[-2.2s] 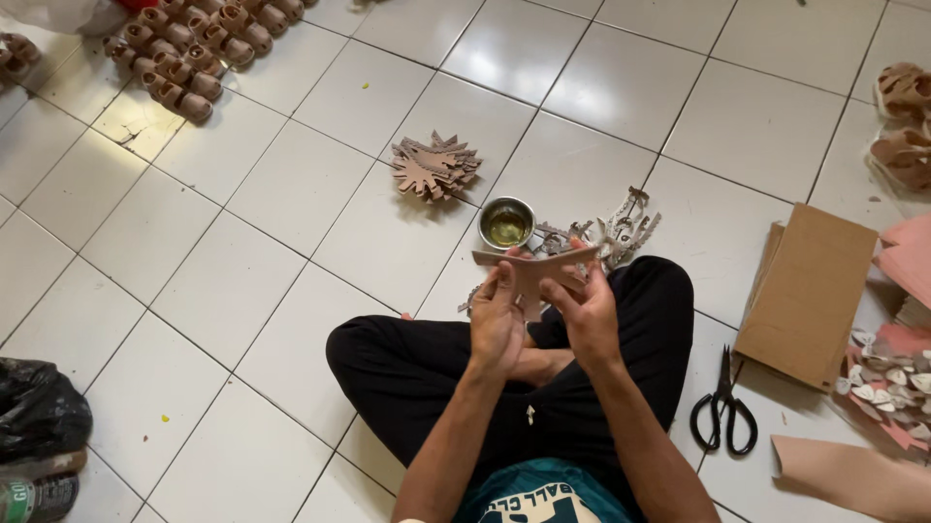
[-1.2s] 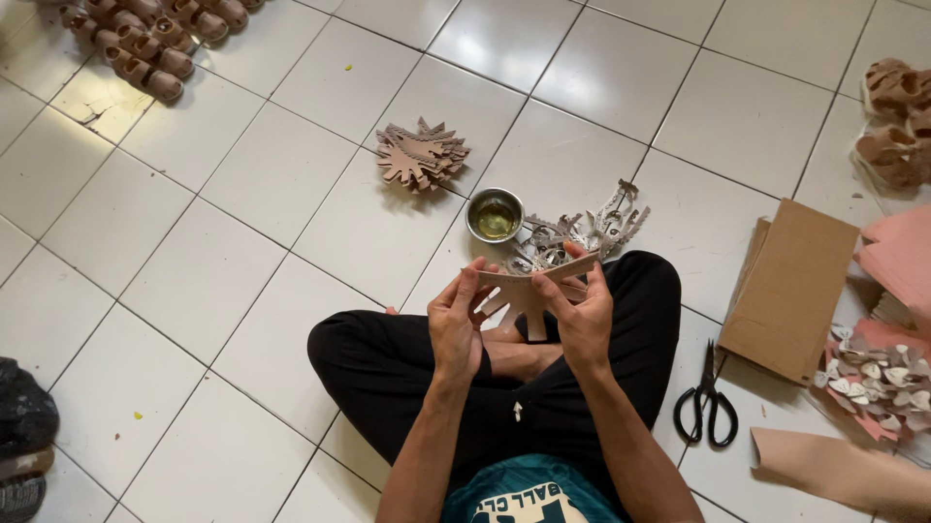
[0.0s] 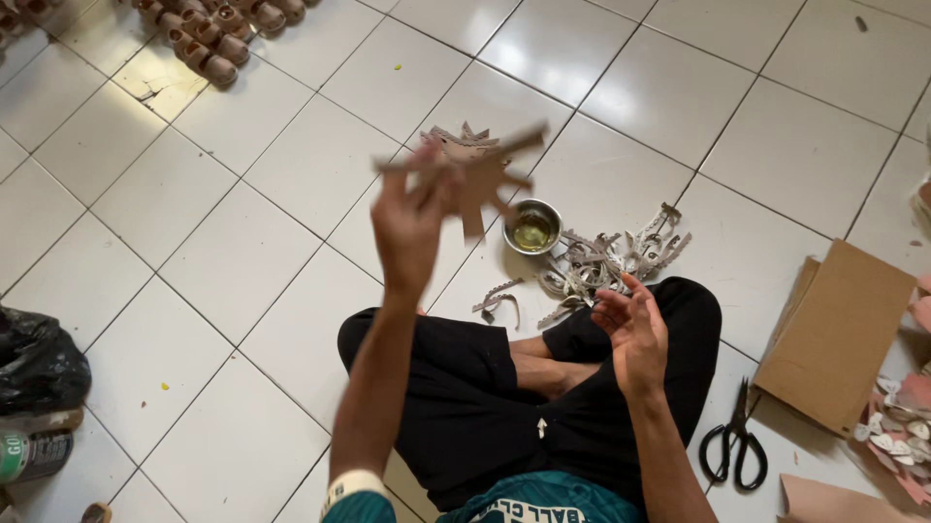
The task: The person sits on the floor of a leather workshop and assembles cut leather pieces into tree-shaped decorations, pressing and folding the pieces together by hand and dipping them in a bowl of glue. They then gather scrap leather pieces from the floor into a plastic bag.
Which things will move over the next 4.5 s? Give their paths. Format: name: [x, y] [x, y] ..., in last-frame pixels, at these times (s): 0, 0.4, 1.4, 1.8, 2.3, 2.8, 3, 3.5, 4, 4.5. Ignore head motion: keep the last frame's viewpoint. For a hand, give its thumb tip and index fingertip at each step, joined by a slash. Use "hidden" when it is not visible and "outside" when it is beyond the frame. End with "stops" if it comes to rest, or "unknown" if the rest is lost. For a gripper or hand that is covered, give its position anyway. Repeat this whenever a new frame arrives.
tan branched leather cutout: [473, 171] [460, 151] stops
small metal glue bowl: [532, 228] [532, 228] [531, 229] [518, 232] [509, 266] [520, 269] [515, 266] [521, 250] [528, 236] [526, 236]
left hand: [449, 187]/[425, 156] [473, 253]/[450, 236] [501, 250]/[490, 216] [513, 250]/[491, 226] [512, 304]/[478, 254] [521, 304]/[496, 256] [520, 298]/[491, 254] [542, 283]/[491, 243] [553, 279]/[498, 244] [568, 282]/[490, 241]
right hand: [644, 295]/[623, 274] [605, 283]/[603, 268] [578, 264]/[607, 237] [565, 247]/[573, 217] [578, 277]/[570, 243] [558, 285]/[554, 248] [549, 279]/[547, 255] [560, 272]/[563, 251] [614, 250]/[586, 233] [598, 265]/[576, 242]

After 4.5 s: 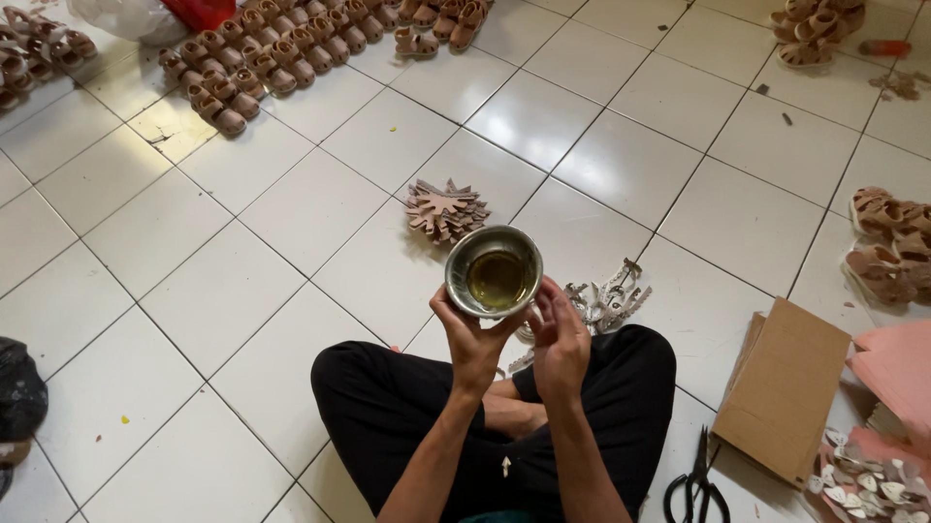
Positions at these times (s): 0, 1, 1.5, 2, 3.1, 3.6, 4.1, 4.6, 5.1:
small metal glue bowl: [493, 272] [474, 277] [480, 281] [471, 282] [483, 308] [451, 311] [431, 321] [426, 287] [429, 273]
bunch of whitish leather scrap strips: [601, 301] [601, 301] [601, 301] [601, 301] [601, 301] [601, 301] [601, 301] [601, 301] [582, 309]
left hand: [530, 314]/[461, 275] [495, 317]/[452, 281] [503, 319]/[461, 296] [501, 316]/[450, 298] [508, 354]/[442, 302] [475, 358]/[413, 310] [455, 364]/[397, 335] [448, 321]/[394, 290] [443, 300]/[402, 279]
right hand: [558, 302]/[540, 282] [517, 322]/[524, 307] [514, 325]/[519, 299] [505, 322]/[514, 291] [560, 299]/[538, 293] [574, 318]/[572, 315] [477, 366]/[475, 338] [559, 299]/[575, 272] [498, 296]/[537, 268]

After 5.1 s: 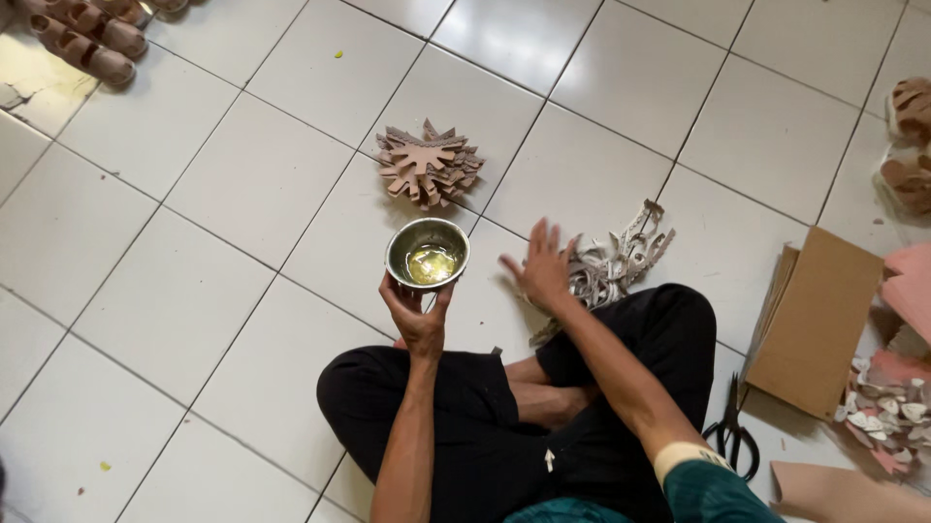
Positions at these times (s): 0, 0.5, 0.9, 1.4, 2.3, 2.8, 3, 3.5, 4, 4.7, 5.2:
right hand: [504, 256]/[543, 216] [493, 264]/[534, 227] [483, 260]/[526, 221] [496, 252]/[540, 216] [489, 203]/[538, 169] [506, 209]/[543, 170] [506, 199]/[543, 160] [482, 216]/[522, 168] [483, 209]/[522, 172] [553, 178]/[601, 156] [510, 221]/[545, 177]

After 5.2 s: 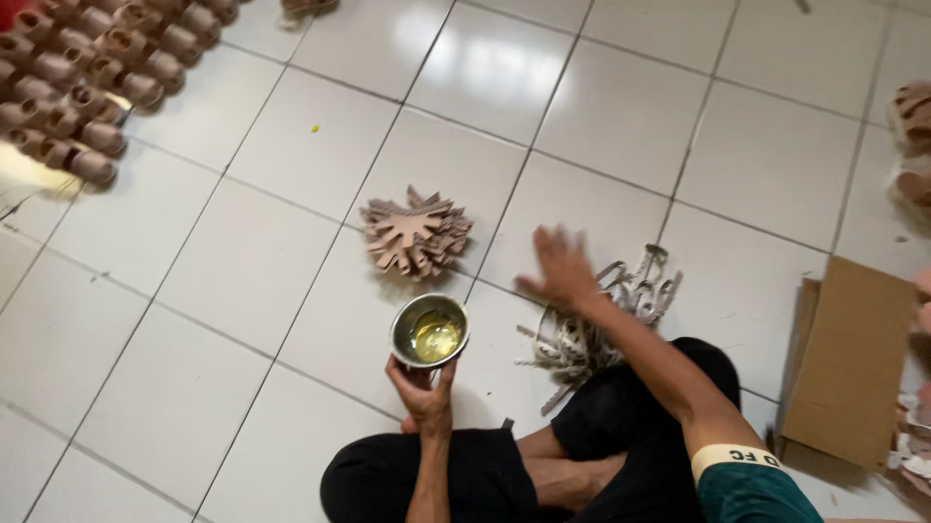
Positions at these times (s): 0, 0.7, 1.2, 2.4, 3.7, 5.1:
small metal glue bowl: [429, 330] [425, 328] [444, 326] [443, 349] stops
bunch of whitish leather scrap strips: [596, 323] [596, 323] [596, 323] [596, 323] [596, 323] [572, 314]
left hand: [452, 360]/[400, 343] [452, 355]/[399, 339] [469, 349]/[412, 323] [542, 382]/[549, 371] [638, 449]/[644, 445] [534, 322]/[538, 308]
right hand: [507, 276]/[538, 225] [473, 265]/[495, 217] [530, 377]/[540, 379] [563, 441]/[557, 389] outside/[672, 485] [568, 315]/[568, 292]

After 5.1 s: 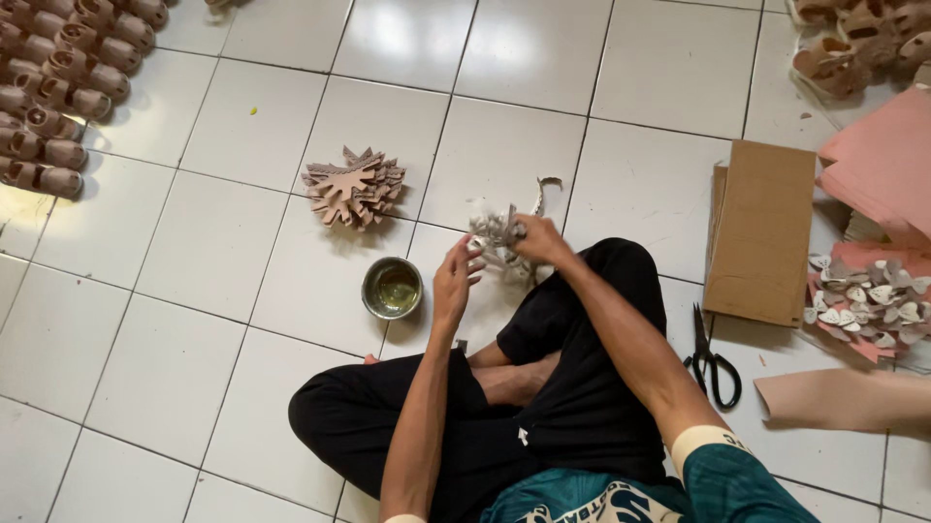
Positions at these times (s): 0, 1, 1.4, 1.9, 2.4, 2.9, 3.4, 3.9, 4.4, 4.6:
bunch of whitish leather scrap strips: [502, 237] [519, 257] [502, 258] [539, 224] [566, 224] [865, 386] outside outside [885, 398] [866, 388]
left hand: [461, 245]/[470, 236] [463, 259]/[454, 236] [496, 264]/[506, 231] [522, 292]/[511, 262] [541, 268]/[537, 261] [804, 402]/[827, 379] [631, 303]/[635, 294] [576, 286]/[581, 281] [562, 286]/[565, 277] [549, 285]/[552, 278]
right hand: [503, 241]/[502, 221] [504, 258]/[509, 253] [505, 258]/[494, 238] [526, 213]/[527, 213] [558, 209]/[559, 208] [871, 374]/[880, 371] outside outside [900, 392]/[893, 390] [876, 383]/[873, 387]

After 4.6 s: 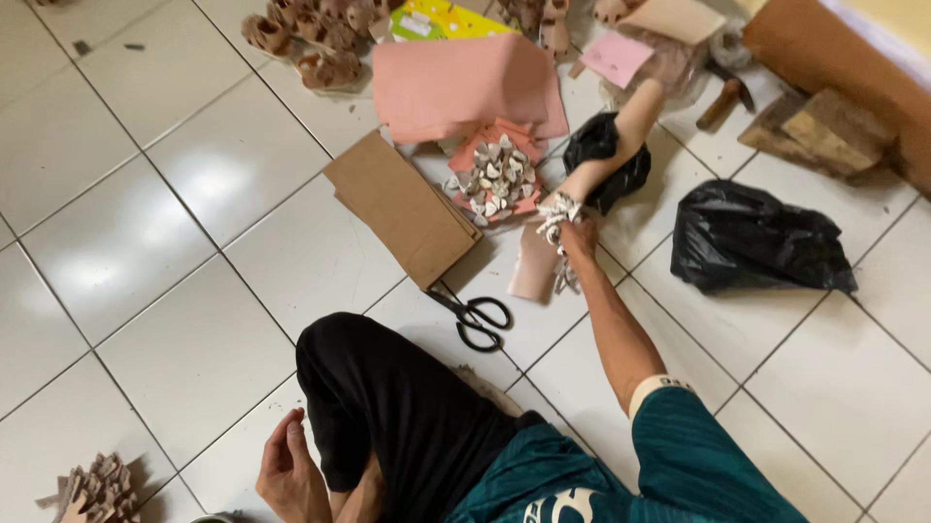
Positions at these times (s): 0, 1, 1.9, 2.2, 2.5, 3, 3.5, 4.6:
bunch of whitish leather scrap strips: [560, 222] [615, 236] [699, 176] [740, 214] [756, 259] [589, 287] [346, 246] hidden
long beige leather sheet: [586, 182] [555, 214] [437, 389] [409, 396] [517, 168] [491, 158] stops
small crumpled black plastic bag: [605, 160] [575, 223] [621, 204] [679, 193] [652, 241] [522, 297] [254, 320] [242, 392]
left hand: [294, 424]/[295, 413] [519, 281]/[485, 245] [395, 452]/[394, 373] [393, 370]/[372, 305] [497, 191]/[481, 110] [471, 355]/[449, 302] [205, 418]/[185, 410] [254, 444]/[223, 436]
right hand: [557, 218]/[561, 218] [606, 245]/[618, 218] [687, 177]/[695, 170] [724, 208]/[732, 199] [740, 255]/[742, 248] [575, 278]/[572, 270] [322, 248]/[322, 248] [245, 412]/[240, 403]

